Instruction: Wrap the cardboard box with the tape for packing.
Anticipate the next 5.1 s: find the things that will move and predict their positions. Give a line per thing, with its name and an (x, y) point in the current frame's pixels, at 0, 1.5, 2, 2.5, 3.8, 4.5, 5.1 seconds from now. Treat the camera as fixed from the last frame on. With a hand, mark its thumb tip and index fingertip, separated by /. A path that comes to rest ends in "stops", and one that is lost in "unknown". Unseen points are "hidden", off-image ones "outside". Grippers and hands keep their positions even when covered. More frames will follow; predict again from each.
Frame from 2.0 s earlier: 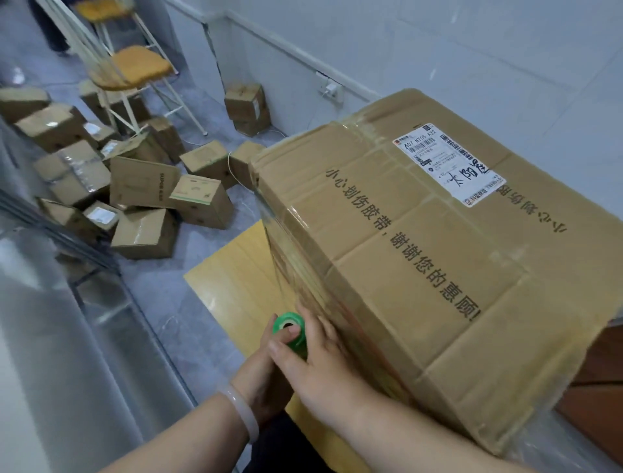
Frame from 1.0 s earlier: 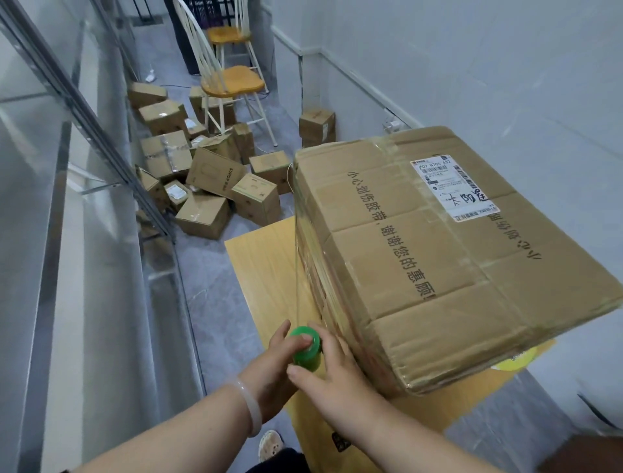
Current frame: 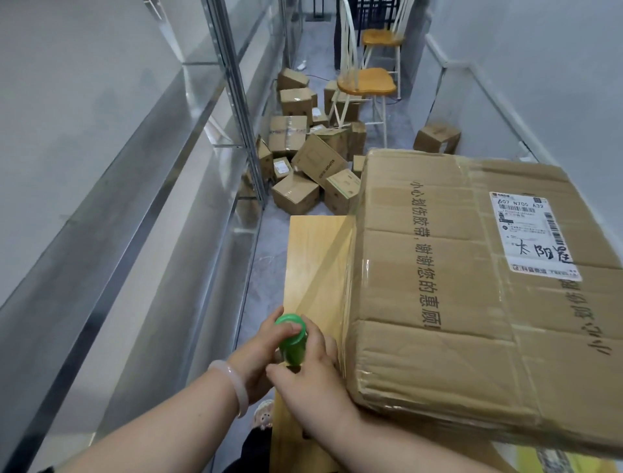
green roll of clear wrapping tape: (291, 335) (361, 470) outside outside outside outside outside
left hand: (301, 329)/(291, 300) outside/(356, 413) outside/(403, 435) outside/(373, 435) outside outside/(517, 468) outside/(528, 423)
right hand: (268, 365)/(298, 312) outside/(367, 438) outside outside/(467, 472) outside outside outside

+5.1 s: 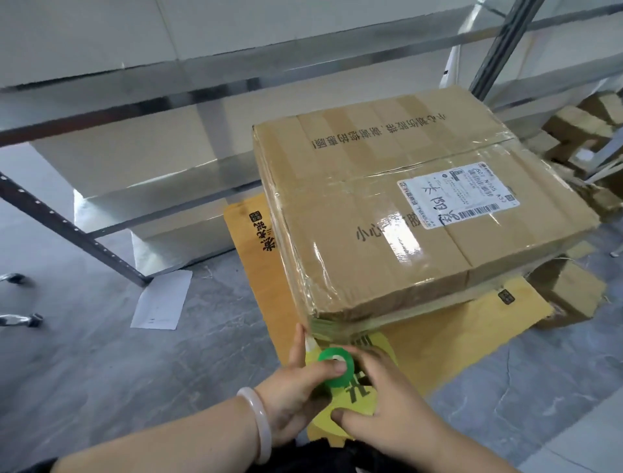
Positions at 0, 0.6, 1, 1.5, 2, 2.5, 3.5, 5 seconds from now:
green roll of clear wrapping tape: (336, 368) (370, 379) (391, 376) (467, 356) (512, 342) (535, 287) (500, 221) (418, 153)
left hand: (350, 382)/(317, 317) (399, 378)/(341, 335) (417, 376)/(343, 345) (489, 344)/(399, 357) (533, 330)/(438, 350) (541, 272)/(477, 323) (494, 206)/(475, 268) (412, 148)/(429, 193)
right hand: (329, 413)/(328, 350) (390, 407)/(365, 359) (427, 389)/(382, 361) (517, 369)/(469, 338) (570, 365)/(497, 324) (605, 286)/(533, 273) (536, 208)/(505, 211) (428, 134)/(424, 136)

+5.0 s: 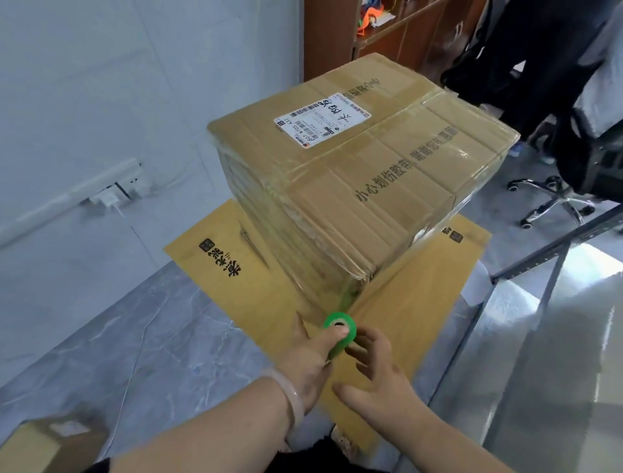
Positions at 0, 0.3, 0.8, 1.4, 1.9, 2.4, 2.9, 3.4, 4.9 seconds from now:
green roll of clear wrapping tape: (339, 331) (355, 326) (325, 312) (337, 321) (373, 288) (382, 296) (422, 278) (449, 261) (462, 181)
left hand: (351, 330)/(299, 312) (369, 324)/(317, 294) (336, 309)/(281, 290) (353, 317)/(293, 313) (392, 271)/(324, 294) (380, 286)/(339, 317) (412, 276)/(382, 297) (450, 250)/(414, 284) (463, 170)/(431, 214)
right hand: (336, 384)/(347, 330) (343, 361)/(353, 312) (338, 348)/(328, 295) (356, 344)/(330, 299) (424, 309)/(362, 274) (422, 300)/(368, 275) (454, 267)/(412, 265) (491, 249)/(439, 254) (487, 172)/(469, 177)

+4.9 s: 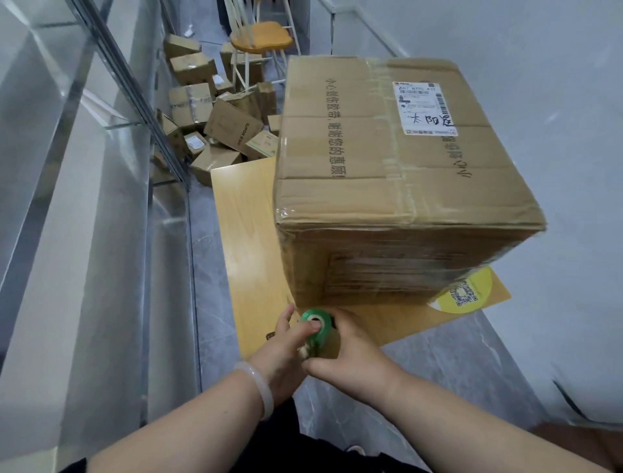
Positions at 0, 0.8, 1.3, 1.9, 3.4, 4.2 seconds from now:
green roll of clear wrapping tape: (315, 329) (374, 323) (413, 320) (459, 319) (481, 244) (477, 192)
left hand: (326, 329)/(309, 303) (387, 318)/(350, 308) (435, 312)/(361, 329) (478, 309)/(390, 327) (494, 221)/(452, 281) (475, 178)/(454, 227)
right hand: (303, 358)/(308, 311) (380, 344)/(364, 304) (442, 346)/(407, 304) (518, 345)/(456, 306) (501, 229)/(461, 246) (498, 167)/(466, 189)

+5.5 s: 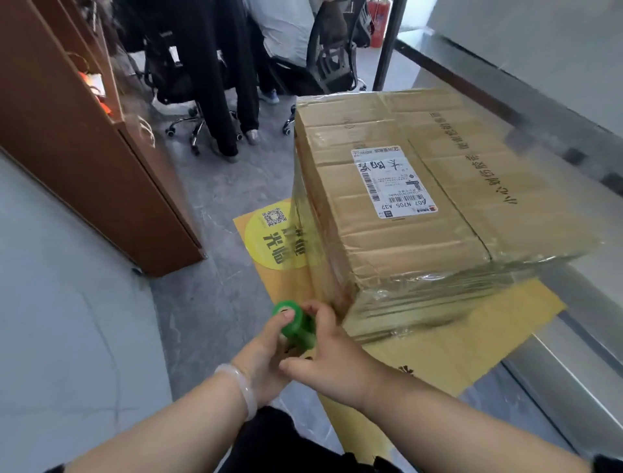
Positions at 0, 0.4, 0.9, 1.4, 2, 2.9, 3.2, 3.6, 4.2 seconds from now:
green roll of clear wrapping tape: (294, 323) (331, 361) (390, 384) (424, 382) (477, 351) (492, 324) (510, 323) (519, 294) (504, 263)
left hand: (301, 313)/(313, 317) (338, 351)/(342, 347) (402, 381)/(343, 344) (441, 376)/(355, 352) (491, 330)/(420, 345) (501, 310)/(425, 337) (522, 299)/(456, 353) (527, 280)/(469, 328) (500, 259)/(470, 303)
right hand: (283, 358)/(298, 301) (328, 395)/(335, 339) (380, 419)/(380, 369) (431, 424)/(422, 368) (509, 382)/(467, 328) (529, 343)/(475, 307) (557, 327)/(495, 311) (554, 308)/(522, 287) (534, 260)/(498, 256)

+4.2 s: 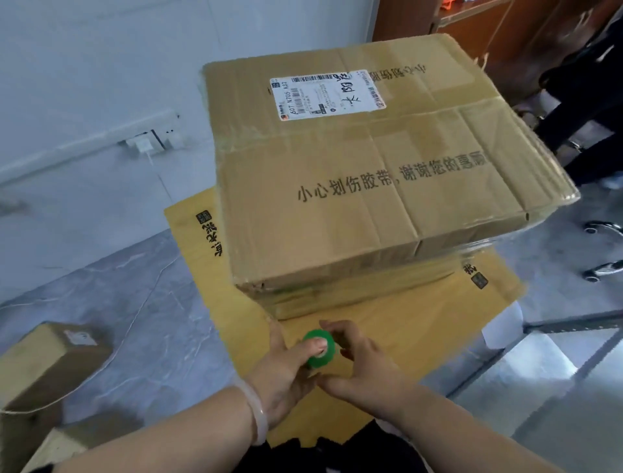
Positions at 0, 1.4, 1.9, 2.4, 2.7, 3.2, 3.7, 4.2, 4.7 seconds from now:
green roll of clear wrapping tape: (317, 348) (361, 327) (398, 319) (421, 319) (446, 313) (479, 297) (501, 278) (493, 227) (474, 207)
left hand: (323, 344)/(276, 311) (375, 321)/(307, 307) (399, 304)/(344, 322) (440, 303)/(359, 319) (440, 297)/(396, 311) (493, 285)/(422, 316) (518, 263)/(443, 295) (501, 213)/(443, 249) (469, 202)/(434, 240)
right hand: (316, 379)/(319, 330) (376, 355)/(337, 316) (448, 336)/(388, 293) (457, 334)/(409, 304) (498, 318)/(429, 295) (529, 302)/(470, 287) (544, 276)/(494, 268) (531, 227)/(494, 216) (502, 209)/(472, 203)

